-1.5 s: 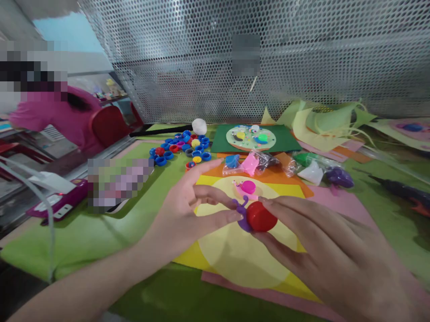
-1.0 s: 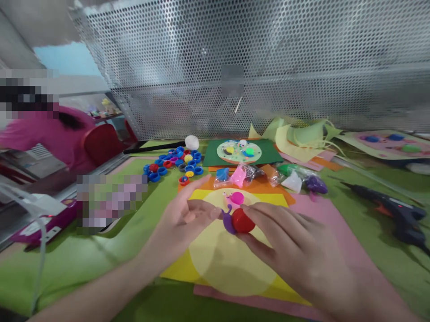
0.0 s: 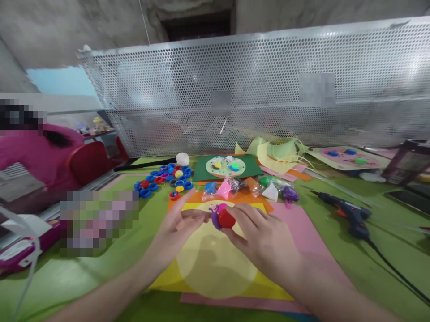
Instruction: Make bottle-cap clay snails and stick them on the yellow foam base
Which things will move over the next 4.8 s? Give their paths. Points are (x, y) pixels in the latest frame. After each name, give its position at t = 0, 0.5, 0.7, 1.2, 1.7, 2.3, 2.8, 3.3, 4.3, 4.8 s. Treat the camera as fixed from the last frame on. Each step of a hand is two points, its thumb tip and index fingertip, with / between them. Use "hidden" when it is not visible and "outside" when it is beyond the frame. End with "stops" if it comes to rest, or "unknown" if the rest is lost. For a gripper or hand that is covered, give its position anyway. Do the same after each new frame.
purple clay snail with red bottle-cap shell: (223, 217) (223, 217) (223, 217) (222, 220) (220, 221) (221, 223) (219, 224) (216, 231) (222, 230) (223, 229)
left hand: (203, 212)/(194, 190) (205, 215)/(193, 187) (205, 215)/(194, 188) (207, 219)/(195, 190) (205, 219)/(190, 187) (212, 224)/(216, 203) (210, 221)/(212, 229) (212, 234)/(205, 240) (221, 226)/(219, 231) (222, 225)/(218, 230)
right hand: (230, 223)/(230, 213) (228, 221)/(230, 212) (229, 222)/(230, 213) (226, 224)/(226, 213) (227, 226)/(226, 215) (221, 229)/(221, 215) (225, 213)/(219, 222) (224, 226)/(219, 223) (347, 180)/(348, 184) unknown

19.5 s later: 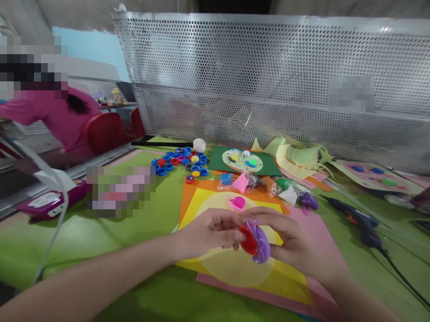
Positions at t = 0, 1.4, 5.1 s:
purple clay snail with red bottle-cap shell: (255, 241) (220, 234) hidden
left hand: (252, 236)/(247, 237) (210, 204)/(198, 217) (209, 219)/(237, 197)
right hand: (253, 247)/(244, 226) (225, 231)/(223, 237) unknown

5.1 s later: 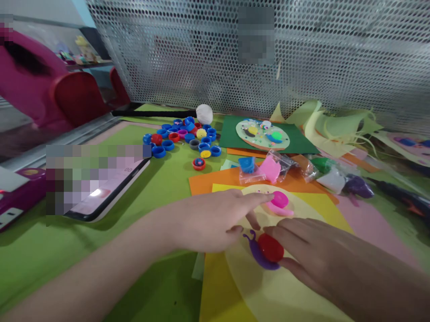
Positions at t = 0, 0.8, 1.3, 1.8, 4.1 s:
left hand: (241, 227)/(282, 193) (229, 214)/(272, 186) unknown

